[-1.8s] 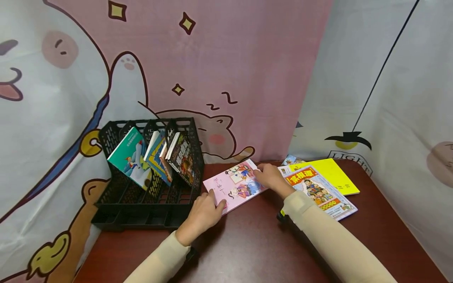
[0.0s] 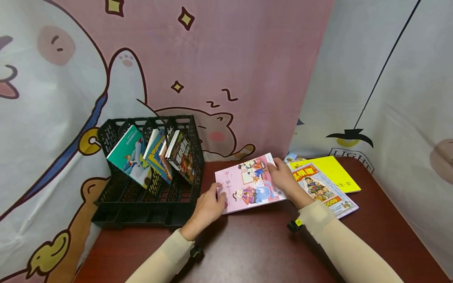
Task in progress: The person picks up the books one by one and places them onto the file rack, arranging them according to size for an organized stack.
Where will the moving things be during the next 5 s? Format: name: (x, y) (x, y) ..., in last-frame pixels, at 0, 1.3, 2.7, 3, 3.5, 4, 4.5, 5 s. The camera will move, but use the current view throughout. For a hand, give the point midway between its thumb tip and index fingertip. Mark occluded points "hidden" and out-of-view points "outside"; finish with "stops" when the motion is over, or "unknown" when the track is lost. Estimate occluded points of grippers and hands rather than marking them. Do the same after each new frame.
pink illustrated book: (250, 184) (244, 180) (239, 169) (231, 168) (223, 178) (203, 178) (162, 180) (137, 181)
left hand: (224, 190) (218, 167) (212, 145) (215, 139) (215, 149) (195, 149) (150, 152) (119, 156)
right hand: (270, 163) (275, 161) (260, 165) (252, 171) (243, 180) (232, 198) (218, 200) (199, 196)

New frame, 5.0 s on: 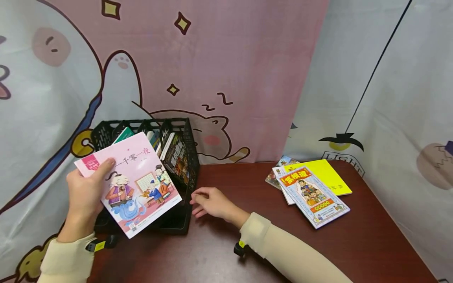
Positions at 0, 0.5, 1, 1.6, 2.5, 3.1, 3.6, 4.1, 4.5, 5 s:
pink illustrated book: (131, 183) hidden hidden (70, 168) (96, 147) (103, 146) (106, 148) (108, 149) (113, 143) (105, 149)
right hand: (193, 198) (186, 198) (186, 198) (186, 199) (186, 198) (186, 198) (186, 199) (186, 199) (187, 199) (203, 197)

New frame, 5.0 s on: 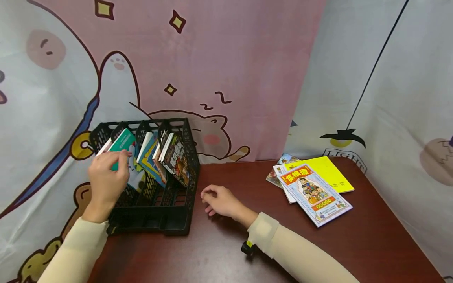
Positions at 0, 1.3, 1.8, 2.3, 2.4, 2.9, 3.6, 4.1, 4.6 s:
white book with orange title banner: (315, 193) (315, 193) (314, 194) (316, 195) (316, 197) (309, 196) (274, 178) (246, 183) (236, 188)
left hand: (129, 153) (278, 179) (293, 176) (295, 178) (292, 179) (285, 178) (250, 165) (222, 178) (213, 182)
right hand: (203, 197) (326, 197) (342, 212) (345, 214) (344, 213) (339, 204) (304, 176) (275, 176) (265, 180)

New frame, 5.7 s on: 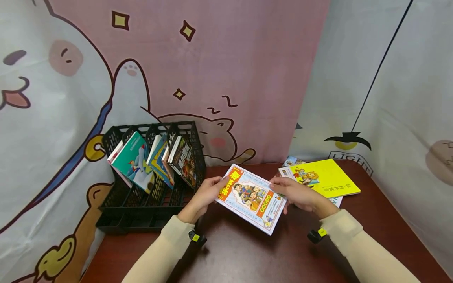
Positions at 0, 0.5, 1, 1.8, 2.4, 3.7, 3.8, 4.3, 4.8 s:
white book with orange title banner: (253, 198) (253, 187) (248, 187) (231, 185) (207, 183) (152, 180) (148, 180) (132, 180) (132, 164)
left hand: (231, 180) (229, 167) (238, 166) (226, 164) (201, 164) (140, 163) (137, 163) (120, 165) (120, 153)
right hand: (271, 188) (272, 186) (267, 191) (256, 199) (240, 209) (194, 199) stops

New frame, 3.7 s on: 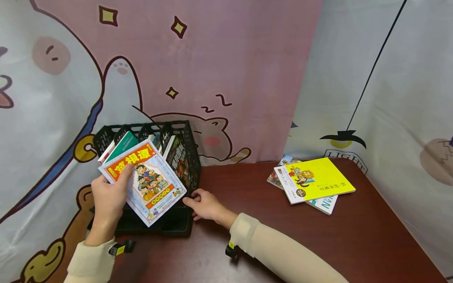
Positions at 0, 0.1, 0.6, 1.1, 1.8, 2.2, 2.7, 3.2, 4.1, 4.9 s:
white book with orange title banner: (144, 182) (140, 181) (124, 181) (123, 166) (140, 152) (153, 157) (159, 157) (159, 158) (158, 155) (155, 161)
left hand: (132, 164) (128, 164) (111, 166) (111, 154) (131, 140) (148, 146) (159, 157) (160, 160) (158, 157) (231, 183)
right hand: (188, 200) (188, 199) (188, 199) (188, 200) (188, 200) (187, 200) (188, 200) (188, 200) (189, 201) (248, 197)

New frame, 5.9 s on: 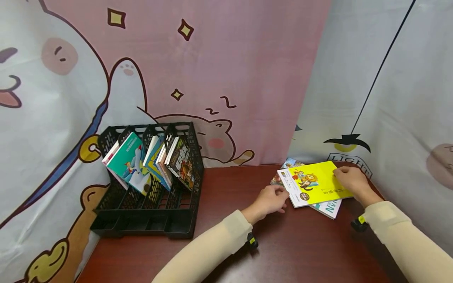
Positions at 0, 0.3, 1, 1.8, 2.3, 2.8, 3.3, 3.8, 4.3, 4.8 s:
yellow book with lion picture: (317, 183) (318, 183) (317, 183) (286, 180) (256, 188) (257, 190) (261, 203) (260, 193) (255, 176) (255, 174)
left hand: (292, 193) (294, 191) (290, 189) (255, 181) (225, 190) (221, 184) (242, 194) (243, 186) (240, 179) (243, 181)
right hand: (343, 170) (350, 172) (352, 175) (314, 169) (285, 174) (283, 173) (283, 178) (288, 168) (276, 168) (274, 173)

